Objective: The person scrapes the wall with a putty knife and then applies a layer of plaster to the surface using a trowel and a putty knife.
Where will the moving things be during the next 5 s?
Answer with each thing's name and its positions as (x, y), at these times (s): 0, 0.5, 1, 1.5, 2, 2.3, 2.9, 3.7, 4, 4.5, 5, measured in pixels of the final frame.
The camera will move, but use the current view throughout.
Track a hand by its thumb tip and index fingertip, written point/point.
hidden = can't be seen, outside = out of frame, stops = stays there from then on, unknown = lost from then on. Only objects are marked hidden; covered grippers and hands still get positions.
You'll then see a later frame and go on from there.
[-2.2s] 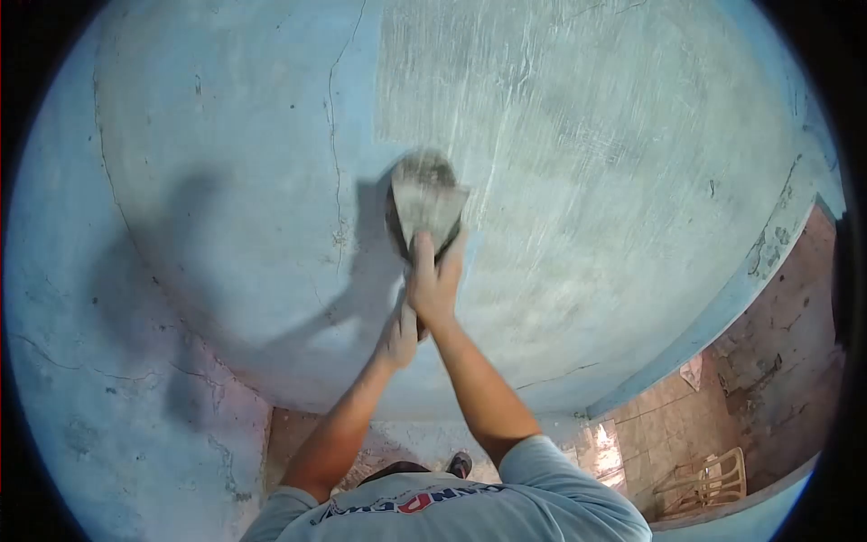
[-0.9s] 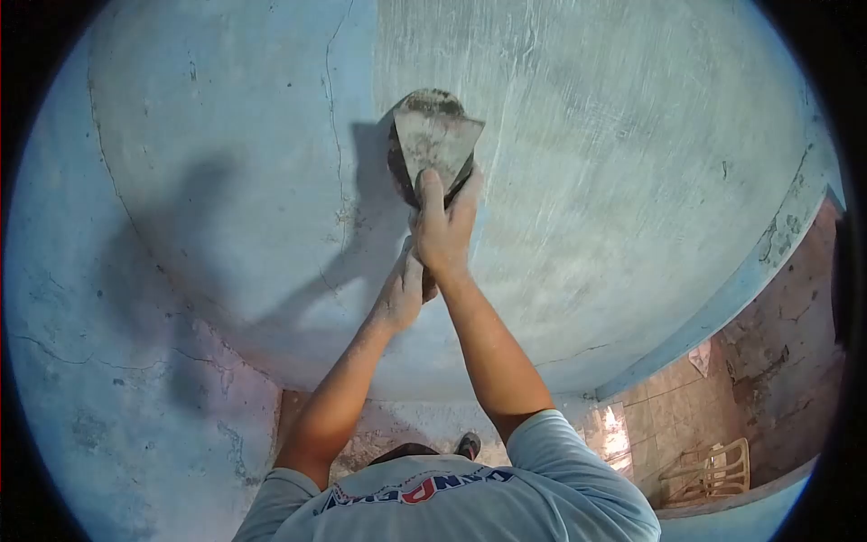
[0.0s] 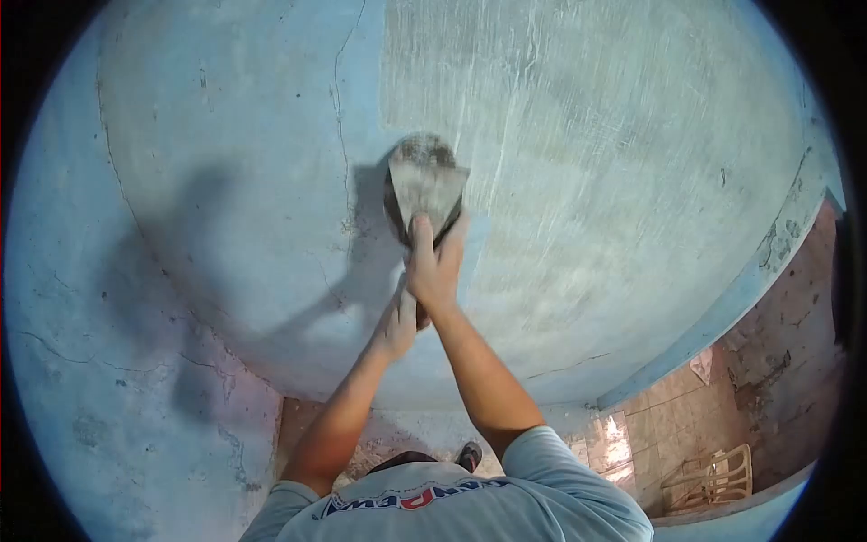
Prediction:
round-tipped plastering trowel: (421, 195) (419, 181) (424, 170) (419, 173) (416, 164) (418, 235) (424, 182) (408, 245) (410, 202) (405, 218) (402, 223)
triangular metal putty knife: (425, 199) (424, 183) (429, 171) (425, 176) (422, 165) (424, 240) (431, 184) (411, 251) (410, 208) (406, 224) (404, 228)
left hand: (410, 287)/(422, 273) (405, 275)/(426, 274) (411, 269)/(430, 267) (408, 271)/(430, 270) (407, 263)/(429, 263) (410, 311)/(425, 298) (414, 277)/(432, 273) (401, 318)/(414, 295) (400, 294)/(416, 288) (393, 302)/(412, 293) (394, 305)/(405, 285)
right hand: (422, 224)/(446, 202) (417, 212)/(444, 191) (427, 202)/(447, 181) (419, 207)/(444, 184) (418, 195)/(446, 173) (422, 248)/(442, 223) (430, 211)/(446, 190) (411, 257)/(436, 232) (409, 231)/(437, 205) (402, 241)/(428, 219) (402, 243)/(427, 218)

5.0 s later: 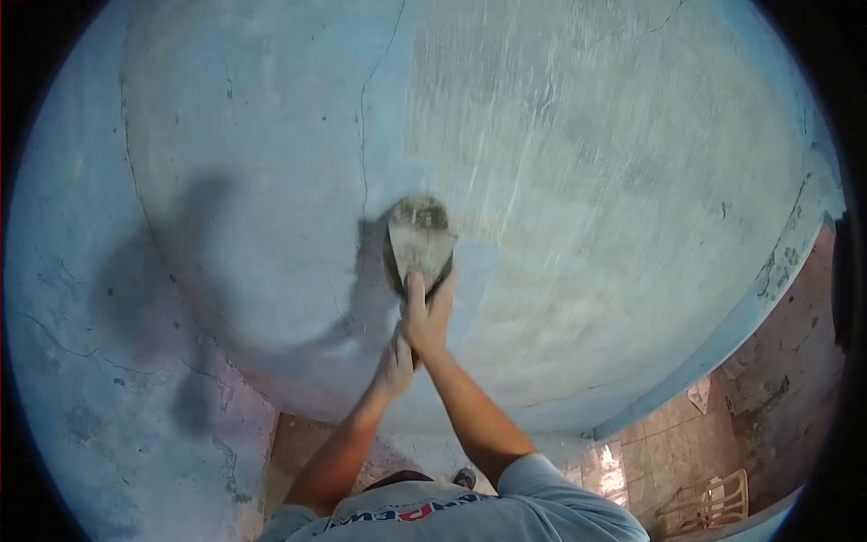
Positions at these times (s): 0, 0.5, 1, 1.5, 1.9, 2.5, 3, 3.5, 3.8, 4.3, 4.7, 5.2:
round-tipped plastering trowel: (417, 252) (423, 244) (428, 221) (429, 198) (432, 192) (432, 187) (427, 183) (418, 186) (408, 273) (406, 278) (412, 217) (416, 201)
triangular metal putty knife: (420, 257) (425, 250) (431, 224) (434, 197) (436, 191) (433, 186) (429, 180) (419, 185) (407, 279) (405, 284) (412, 220) (418, 204)
left hand: (405, 331)/(416, 312) (412, 327)/(428, 321) (417, 311)/(434, 308) (418, 292)/(437, 301) (416, 287)/(436, 293) (415, 285)/(434, 278) (413, 280)/(432, 275) (404, 285)/(426, 284) (395, 342)/(409, 325) (398, 343)/(412, 334) (398, 308)/(414, 303) (403, 295)/(420, 302)
right hand: (418, 272)/(442, 248) (424, 267)/(447, 245) (430, 249)/(454, 228) (429, 225)/(452, 206) (431, 220)/(458, 199) (430, 214)/(459, 196) (424, 212)/(452, 192) (418, 215)/(443, 197) (407, 287)/(435, 265) (405, 292)/(430, 269) (407, 245)/(438, 223) (415, 228)/(441, 208)

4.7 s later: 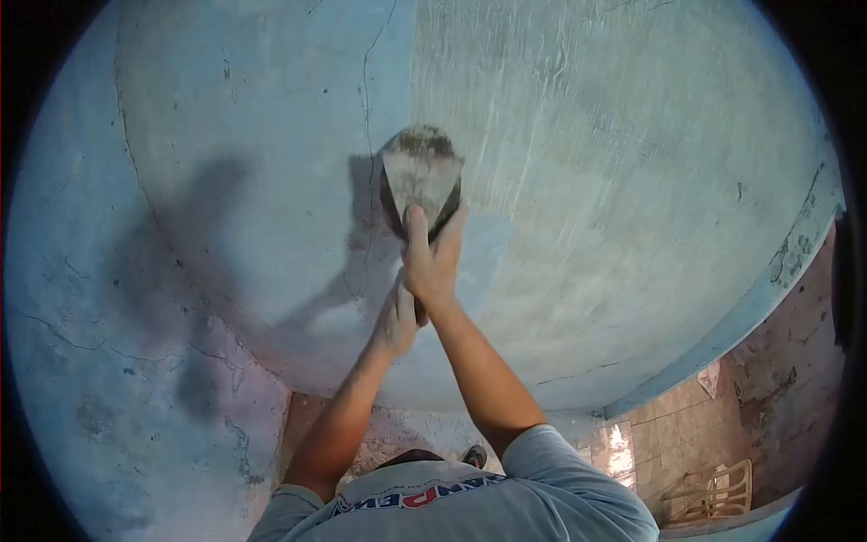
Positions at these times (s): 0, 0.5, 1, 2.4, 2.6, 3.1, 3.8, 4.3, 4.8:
round-tipped plastering trowel: (420, 188) (424, 171) (433, 161) (415, 191) (413, 190) (414, 175) (409, 244) (410, 237) (406, 225)
triangular metal putty knife: (420, 191) (426, 174) (437, 161) (416, 194) (411, 192) (413, 175) (409, 247) (411, 241) (406, 229)
left hand: (407, 282)/(424, 277) (413, 269)/(430, 276) (418, 261)/(438, 270) (401, 280)/(423, 283) (398, 283)/(418, 285) (400, 272)/(420, 275) (399, 312)/(417, 316) (402, 308)/(418, 310) (401, 302)/(417, 297)
right hand: (415, 216)/(448, 193) (424, 198)/(450, 178) (432, 192)/(457, 173) (413, 216)/(443, 194) (410, 217)/(438, 194) (411, 205)/(440, 183) (406, 253)/(433, 230) (409, 249)/(437, 224) (404, 246)/(436, 219)

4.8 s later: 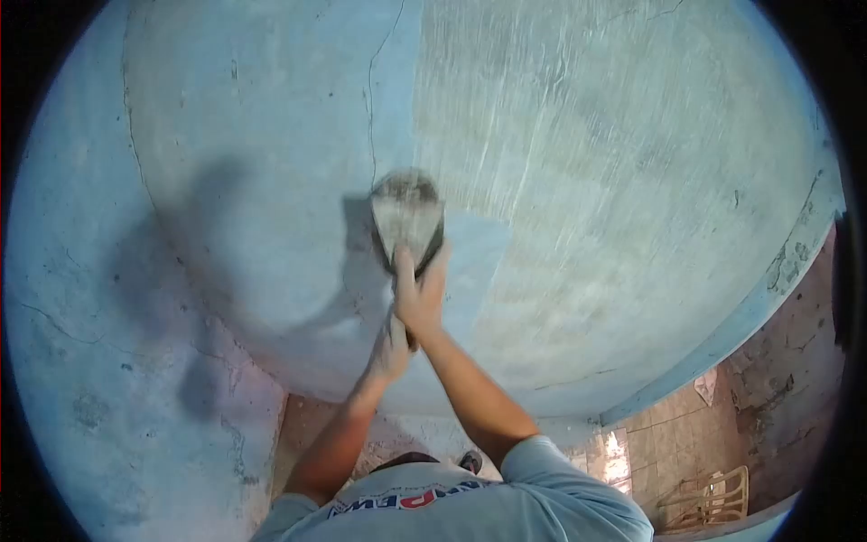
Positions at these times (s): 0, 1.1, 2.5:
round-tipped plastering trowel: (406, 228) (397, 242) (410, 172)
triangular metal putty knife: (406, 232) (393, 247) (412, 172)
left hand: (400, 304)/(416, 299) (385, 311)/(405, 303) (405, 287)/(406, 273)
right hand: (405, 248)/(436, 222) (393, 253)/(425, 228) (408, 200)/(430, 179)

